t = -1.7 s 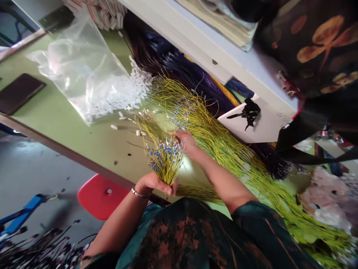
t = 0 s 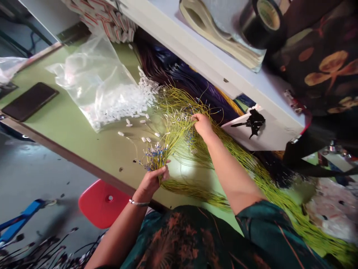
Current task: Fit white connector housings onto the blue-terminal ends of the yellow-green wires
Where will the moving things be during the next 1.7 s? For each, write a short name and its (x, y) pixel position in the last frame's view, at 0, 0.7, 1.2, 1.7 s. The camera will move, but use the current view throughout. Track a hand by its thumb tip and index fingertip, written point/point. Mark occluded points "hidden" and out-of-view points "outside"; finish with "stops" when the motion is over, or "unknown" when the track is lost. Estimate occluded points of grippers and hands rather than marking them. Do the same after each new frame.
small bundle of yellow-green wires with blue terminals: (159, 163) (160, 164) (155, 171) hidden
left hand: (164, 170)/(169, 166) (161, 171)/(160, 181) (158, 178)/(160, 181) unknown
right hand: (194, 123)/(189, 120) (181, 146)/(182, 148) (191, 134)/(189, 136) (205, 119)/(201, 122)

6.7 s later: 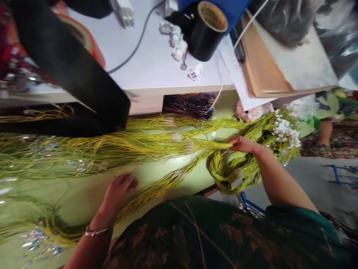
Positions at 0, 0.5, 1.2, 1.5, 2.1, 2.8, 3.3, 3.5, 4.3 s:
thick bundle of yellow-green wires with blue terminals: (131, 148) (119, 150) (119, 150) (119, 150) (119, 150) (115, 154) (78, 177) (71, 176) (38, 187)
right hand: (227, 151)/(227, 151) (197, 138)/(190, 131) (189, 114)/(190, 110) (201, 112)/(199, 105) (197, 148)/(194, 150) (159, 139)/(160, 139) (151, 175)/(148, 171) (130, 156)/(137, 157) (122, 157)/(116, 149)

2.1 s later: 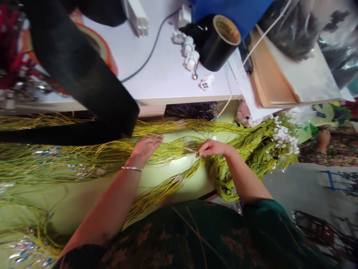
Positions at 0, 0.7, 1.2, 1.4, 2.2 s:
thick bundle of yellow-green wires with blue terminals: (109, 155) (126, 154) (97, 172) (94, 170) (75, 178)
left hand: (157, 140)/(159, 138) (103, 196)/(103, 188) (88, 183)/(98, 180) (90, 185)/(97, 183) (109, 177)/(106, 170)
right hand: (198, 153)/(196, 155) (161, 142)/(161, 142) (151, 180)/(147, 176) (131, 160)/(136, 160) (122, 161)/(116, 153)

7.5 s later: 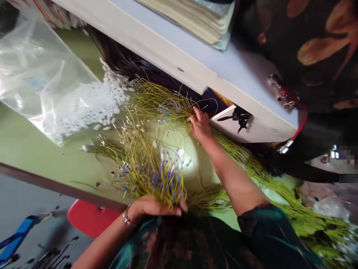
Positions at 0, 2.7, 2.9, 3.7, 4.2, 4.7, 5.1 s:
small bundle of yellow-green wires with blue terminals: (126, 182) (126, 182) (126, 182) (141, 161) (133, 153) stops
thick bundle of yellow-green wires with blue terminals: (165, 183) (171, 146) stops
clear plastic bag of white connector housings: (42, 82) (42, 82) (42, 82) (42, 82) (42, 82) (38, 73) (19, 77)
right hand: (190, 126)/(187, 122) (177, 208)/(191, 200) (177, 206)/(190, 201) (143, 157)/(147, 145) (144, 153)/(148, 141) (137, 159)/(143, 146) (139, 158)/(144, 146)

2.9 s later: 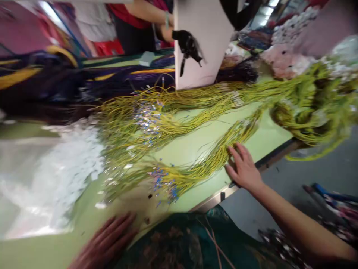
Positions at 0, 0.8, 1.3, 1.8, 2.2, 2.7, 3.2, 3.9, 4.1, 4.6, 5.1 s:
small bundle of yellow-green wires with blue terminals: (187, 178) (162, 156) (145, 162) stops
clear plastic bag of white connector housings: (34, 187) (34, 187) (34, 187) outside outside outside outside outside outside outside outside
left hand: (123, 255)/(137, 234) (127, 240)/(138, 222) (55, 210)/(51, 190) (2, 204)/(14, 189) (61, 121)/(58, 118) (80, 151)/(87, 149) outside outside outside unknown
right hand: (228, 165)/(230, 147) (158, 160)/(152, 147) (156, 155)/(148, 144) (156, 164)/(149, 149) stops

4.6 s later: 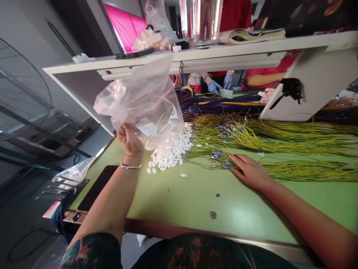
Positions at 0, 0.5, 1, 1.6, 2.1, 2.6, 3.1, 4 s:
clear plastic bag of white connector housings: (158, 115) (164, 113) (171, 111) (174, 117) (182, 108) (183, 110) (181, 97) (171, 142)
right hand: (232, 168)/(228, 154) (232, 168)/(228, 155) (188, 120)/(183, 93) (196, 101)/(194, 101) (213, 85)/(209, 86) (220, 94)/(213, 91) (223, 76)/(218, 72) (157, 34)/(152, 46)

